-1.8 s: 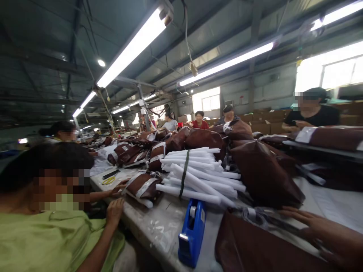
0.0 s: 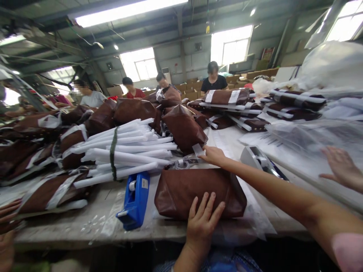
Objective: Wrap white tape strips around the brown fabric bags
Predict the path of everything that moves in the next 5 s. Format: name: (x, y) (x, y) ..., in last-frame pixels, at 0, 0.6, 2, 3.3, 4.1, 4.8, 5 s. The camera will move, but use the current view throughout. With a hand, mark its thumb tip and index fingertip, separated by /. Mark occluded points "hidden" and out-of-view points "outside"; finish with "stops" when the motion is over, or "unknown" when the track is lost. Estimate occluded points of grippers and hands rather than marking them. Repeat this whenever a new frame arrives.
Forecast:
brown leather bag: (200, 193) (197, 184) stops
white tape strip: (199, 152) (222, 154) (223, 187) (223, 180) stops
left hand: (218, 214)/(224, 202) (211, 202)/(220, 191) (212, 202)/(223, 191) (216, 204)/(223, 192) (217, 211)/(228, 203) stops
right hand: (198, 156)/(202, 151) (222, 153)/(220, 154) (244, 234)/(239, 219) (235, 207)/(228, 204) (253, 247)/(234, 234) (246, 237)/(235, 232) (244, 217)/(232, 213)

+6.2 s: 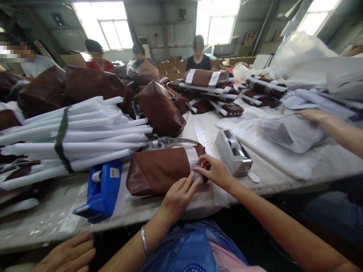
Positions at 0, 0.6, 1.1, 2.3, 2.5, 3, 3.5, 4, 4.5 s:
brown leather bag: (166, 170) (166, 170) (165, 170) (165, 169) (165, 169) (168, 169) (170, 165) (174, 163) (173, 160)
white tape strip: (192, 159) (194, 163) (194, 163) (193, 161) (192, 159) (194, 163) (192, 156) (193, 159) (191, 150)
left hand: (191, 189)/(200, 178) (186, 188)/(198, 174) (184, 188)/(198, 175) (187, 186)/(190, 165) (188, 186)/(194, 168) (189, 187)/(197, 174) (161, 193)/(167, 179) (151, 192)/(159, 182) (151, 193)/(155, 180)
right hand: (194, 168)/(198, 163) (243, 152)/(241, 155) (257, 170)/(253, 169) (198, 173)/(200, 169) (196, 170)/(199, 165) (195, 140)/(196, 140) (198, 172)/(193, 156) (180, 189)/(181, 187) (166, 197)/(166, 187)

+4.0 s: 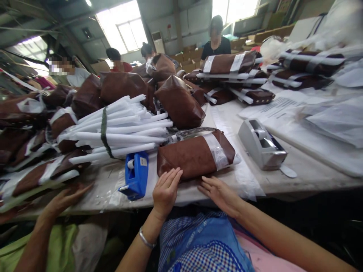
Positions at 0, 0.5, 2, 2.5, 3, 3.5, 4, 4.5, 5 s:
brown leather bag: (196, 154) (195, 151) (193, 142) (193, 139) (198, 149) (204, 160) (201, 160) (203, 161) (204, 161)
white tape strip: (216, 150) (215, 140) (220, 122) (214, 122) (216, 137) (220, 156) stops
white tape strip: hidden hidden (212, 193) (203, 195) (199, 203) (199, 193) stops
left hand: (176, 180)/(182, 171) (176, 181)/(179, 169) (173, 166)/(176, 152) (171, 164)/(175, 151) (179, 175)/(188, 165) (190, 187)/(198, 180) (190, 189)/(198, 182) (192, 189)/(199, 182) (193, 188)/(201, 180)
right hand: (203, 178)/(204, 177) (190, 184)/(189, 176) (217, 169)/(218, 155) (197, 188)/(189, 176) (201, 195)/(190, 184) (195, 141)/(192, 144) (187, 147)/(190, 146) (182, 142)/(187, 140) (175, 138)/(180, 139)

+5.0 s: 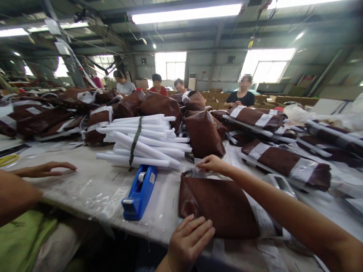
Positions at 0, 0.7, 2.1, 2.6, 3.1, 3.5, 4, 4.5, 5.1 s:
brown leather bag: (224, 206) (227, 201) (221, 202) (221, 200) (228, 199) stops
white tape strip: (218, 248) (195, 162) (190, 166) (198, 164) (202, 196) (203, 196) (204, 198) (205, 199) (203, 203)
left hand: (205, 235)/(215, 229) (205, 228)/(218, 223) (207, 230)/(218, 226) (207, 231)/(218, 226) (203, 230)/(209, 223) (202, 226)/(210, 219) (202, 224)/(211, 216) (202, 223)/(211, 215) (197, 236)/(207, 228)
right hand: (194, 167)/(197, 169) (228, 271)/(220, 245) (193, 173)/(196, 167) (195, 167)/(193, 154) (215, 218)/(204, 217) (221, 246)/(209, 239) (218, 268)/(206, 259) outside/(209, 270) (225, 248)/(214, 242)

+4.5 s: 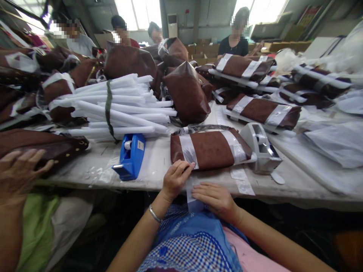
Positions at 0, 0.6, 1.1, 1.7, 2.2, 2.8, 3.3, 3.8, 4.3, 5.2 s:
left hand: (188, 170)/(194, 163) (185, 179)/(192, 172) (186, 179)/(191, 173) (186, 176)/(192, 171) (192, 172)/(192, 160) (189, 168)/(190, 156) (190, 169)/(191, 157) (190, 168)/(189, 156) (184, 167)/(183, 150) (185, 168)/(183, 150)
right hand: (203, 198)/(193, 196) (204, 181)/(195, 178) (203, 171)/(193, 171) (189, 155)/(193, 155) (189, 150)/(192, 147) (274, 146)/(273, 150) (304, 152)/(298, 153) (278, 173)/(274, 175) (267, 176)/(254, 173) (189, 151)/(189, 148)

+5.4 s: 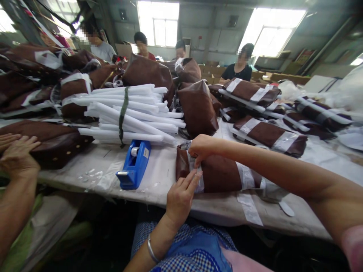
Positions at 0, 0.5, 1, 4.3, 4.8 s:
brown leather bag: (218, 171) (215, 171) (214, 172) (252, 97) (252, 97)
white tape strip: (246, 177) (246, 177) (244, 168) (265, 92) (265, 92)
white tape strip: (196, 174) (195, 170) (194, 172) (233, 89) (233, 89)
brown leather bag: (197, 110) (197, 110) (197, 110) (202, 111) (212, 106)
left hand: (191, 185)/(200, 171) (191, 188)/(201, 176) (183, 166)/(172, 155) (199, 113)/(189, 113) (196, 115)/(199, 115)
right hand: (195, 166)/(197, 158) (192, 153)/(187, 144) (238, 155)/(241, 146) (220, 106)/(211, 114) (231, 110)/(231, 99)

